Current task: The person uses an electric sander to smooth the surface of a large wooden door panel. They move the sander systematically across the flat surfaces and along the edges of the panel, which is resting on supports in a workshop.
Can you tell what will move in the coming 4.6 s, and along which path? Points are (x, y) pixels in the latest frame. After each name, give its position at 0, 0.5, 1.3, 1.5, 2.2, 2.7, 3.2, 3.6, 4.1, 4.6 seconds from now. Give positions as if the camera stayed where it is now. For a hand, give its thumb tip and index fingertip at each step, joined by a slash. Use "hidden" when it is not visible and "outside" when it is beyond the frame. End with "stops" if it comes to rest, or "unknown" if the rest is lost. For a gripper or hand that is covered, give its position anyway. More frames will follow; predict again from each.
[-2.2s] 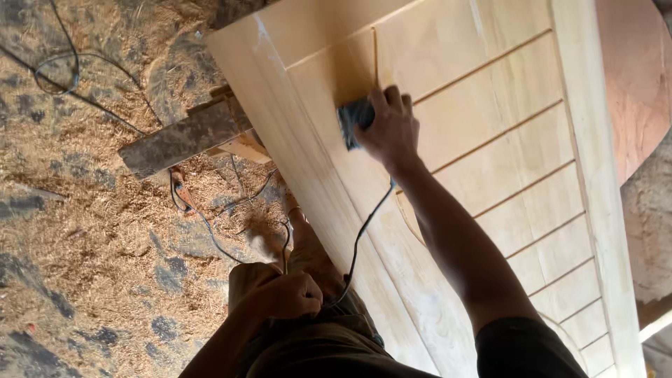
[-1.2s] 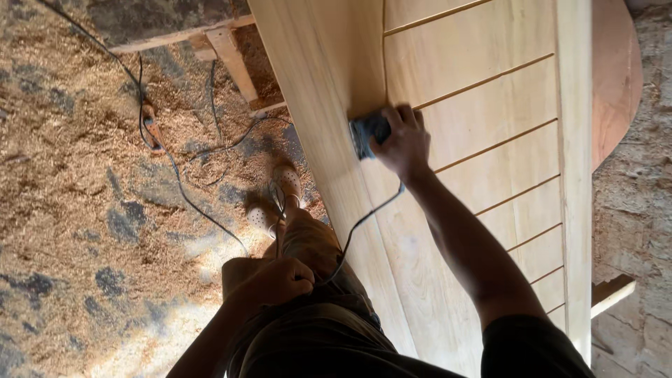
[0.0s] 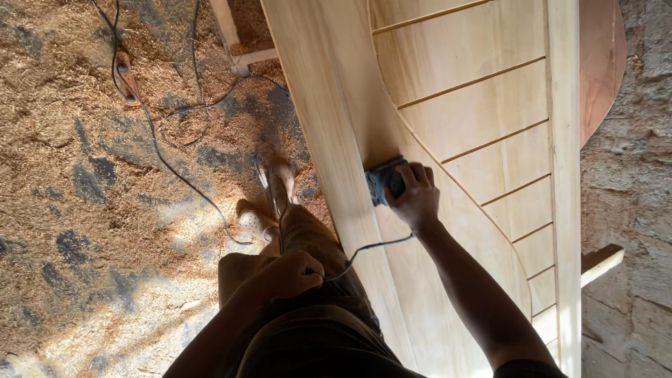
blue and black electric palm sander: (386, 182) (351, 49) (381, 155) (391, 192) (406, 229) (388, 179) (381, 152) (395, 214) (375, 139) (352, 64)
black power cord: (356, 253) (348, 184) (358, 241) (364, 262) (394, 294) (388, 245) (387, 218) (393, 277) (383, 213) (367, 143)
left hand: (318, 283)/(319, 286) (323, 232)/(324, 238) (330, 280)/(328, 287) (333, 295)/(332, 301) (359, 320)/(366, 307) (357, 278)/(364, 268) (366, 246)/(372, 239) (370, 300)/(370, 297) (362, 240)/(365, 235) (344, 178)/(348, 174)
right hand: (388, 188)/(398, 171) (352, 44)/(364, 14) (382, 159)/(392, 138) (394, 196)/(401, 176) (418, 245)/(407, 229) (389, 192)/(390, 168) (372, 145)/(384, 132) (400, 212)/(403, 210) (380, 135)/(383, 133) (352, 42)/(362, 48)

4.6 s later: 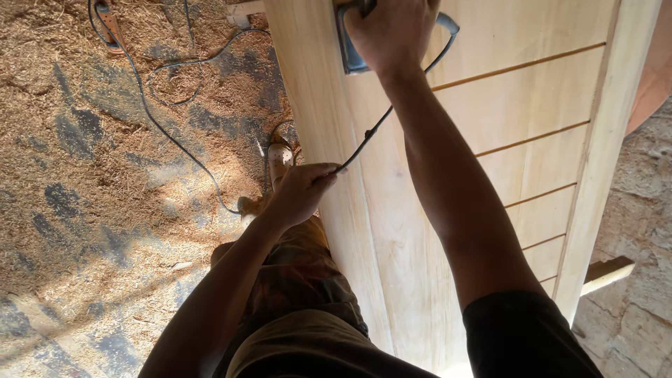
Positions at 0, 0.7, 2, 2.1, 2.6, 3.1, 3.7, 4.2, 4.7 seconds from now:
blue and black electric palm sander: (356, 37) (394, 259) (378, 43) (383, 77) (420, 246) (395, 281) (381, 203) (398, 307) (397, 300)
black power cord: (365, 139) (389, 316) (369, 137) (373, 166) (362, 284) (354, 307) (356, 262) (356, 331) (363, 330)
left hand: (332, 178)/(340, 172) (360, 334)/(363, 328) (328, 182)/(334, 174) (330, 208)/(336, 200) (314, 304)/(313, 299) (313, 329)/(312, 324) (312, 300)/(313, 300) (317, 351)/(312, 349) (327, 350)/(325, 346)
right hand: (359, 8)/(371, 17) (396, 267)/(401, 262) (391, 24)/(399, 33) (396, 55)/(403, 61) (429, 247)/(431, 244) (398, 282)/(401, 279) (387, 195)/(392, 200) (402, 310)/(405, 308) (403, 302)/(405, 300)

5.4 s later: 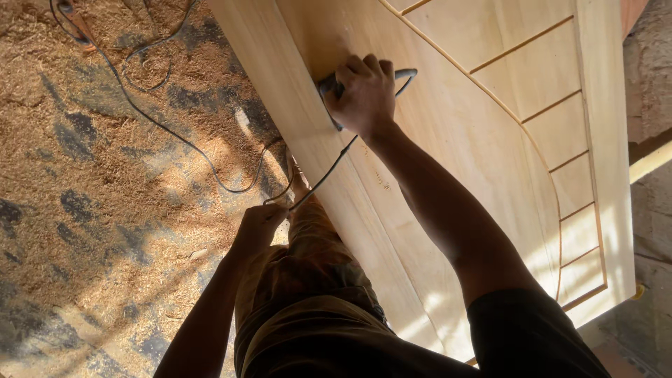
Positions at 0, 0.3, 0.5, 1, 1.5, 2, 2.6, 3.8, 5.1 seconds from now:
blue and black electric palm sander: (334, 97) (375, 175) (401, 224) (396, 214) (342, 99) (393, 209) (398, 224) (404, 233) (423, 241)
black power cord: (326, 176) (346, 238) (369, 279) (399, 285) (422, 262) (442, 326) (443, 334) (441, 317) (417, 318)
left hand: (285, 211)/(289, 216) (314, 255)/(313, 262) (335, 294)/(331, 296) (362, 306)/(355, 302) (406, 313)/(403, 311) (407, 376)/(404, 371) outside/(413, 377) (416, 349)/(416, 344) (388, 346)/(391, 343)
right hand: (335, 91)/(342, 85) (378, 183)/(384, 178) (403, 235)/(407, 229) (397, 215)/(400, 208) (344, 85)/(354, 87) (395, 212)/(399, 207) (406, 231)/(407, 229) (409, 239)/(410, 234) (431, 236)/(436, 232)

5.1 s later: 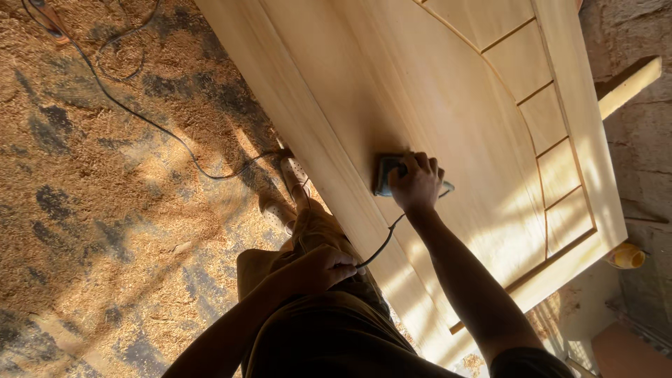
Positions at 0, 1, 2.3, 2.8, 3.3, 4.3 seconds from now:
blue and black electric palm sander: (392, 174) (344, 106) (462, 282) (463, 312) (411, 233) (441, 288)
black power cord: (385, 240) (354, 188) (413, 371) outside (414, 327) (455, 377)
left hand: (356, 271)/(360, 272) (341, 220)/(350, 222) outside outside (383, 374)/(394, 371) outside
right hand: (398, 167)/(404, 163) (347, 113)/(359, 93) (458, 290)/(474, 275) (463, 316)/(477, 304) (416, 234)/(425, 220) (442, 289)/(451, 272)

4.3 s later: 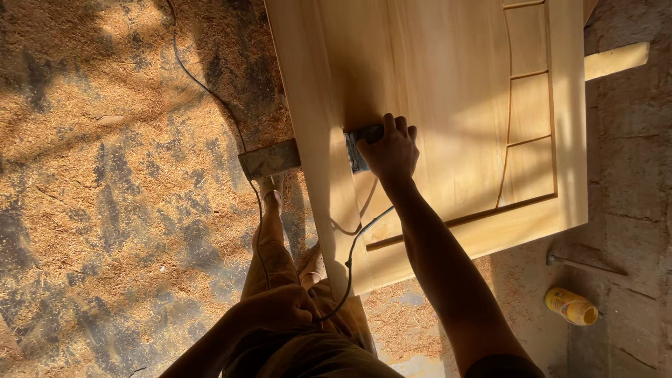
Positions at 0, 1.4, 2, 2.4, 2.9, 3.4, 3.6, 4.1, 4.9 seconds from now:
blue and black electric palm sander: (364, 145) (361, 14) (394, 136) (415, 217) (397, 90) outside (406, 11) (400, 73) outside
black power cord: (349, 269) (299, 116) (349, 207) (388, 258) (298, 177) (322, 20) (334, 67) (310, 99) outside
left hand: (304, 320)/(316, 326) (242, 179)/(259, 185) (316, 257)/(334, 254) (355, 301)/(369, 297) (174, 185)/(180, 184) (239, 51)/(246, 51) (249, 81)/(259, 84) (222, 86)/(236, 87) outside
right hand: (365, 144)/(381, 124) outside (399, 138)/(414, 126) (414, 219)/(429, 205) (403, 90)/(416, 78) outside (416, 2)/outside (406, 67)/(423, 55) outside

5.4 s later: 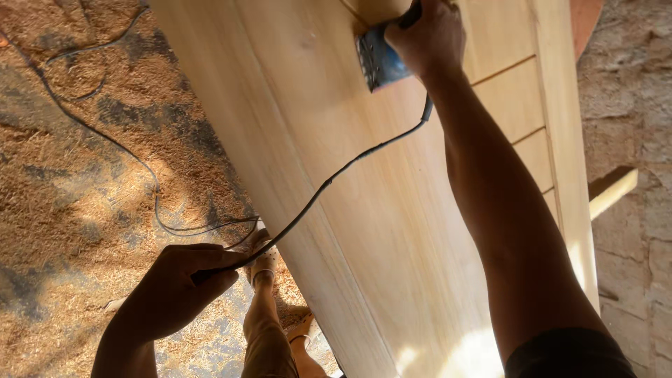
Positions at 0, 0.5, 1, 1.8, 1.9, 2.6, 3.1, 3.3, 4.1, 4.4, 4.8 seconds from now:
blue and black electric palm sander: (384, 54) (471, 229) (507, 341) (488, 178) (475, 150) (517, 290) (508, 229) (498, 188) (547, 342) (553, 360) (553, 298)
black power cord: (323, 187) (419, 320) outside (441, 272) (436, 250) (485, 358) (467, 311) (442, 268) outside outside (514, 344)
left hand: (234, 276)/(244, 265) (345, 372)/(354, 357) outside (376, 338)/(383, 332) (370, 321)/(378, 316) outside/(435, 371) (415, 358)/(421, 351) (384, 341)/(389, 332) outside outside (476, 370)/(478, 371)
right hand: (398, 28)/(414, 12) (480, 229)/(494, 215) (511, 346)/(524, 336) (502, 171)/(517, 160) (493, 139)/(503, 139) (521, 298)/(535, 286) (519, 230)/(533, 222) (509, 175)/(517, 167) (551, 348)/(566, 337) (554, 369)/(571, 357) (559, 298)/(568, 292)

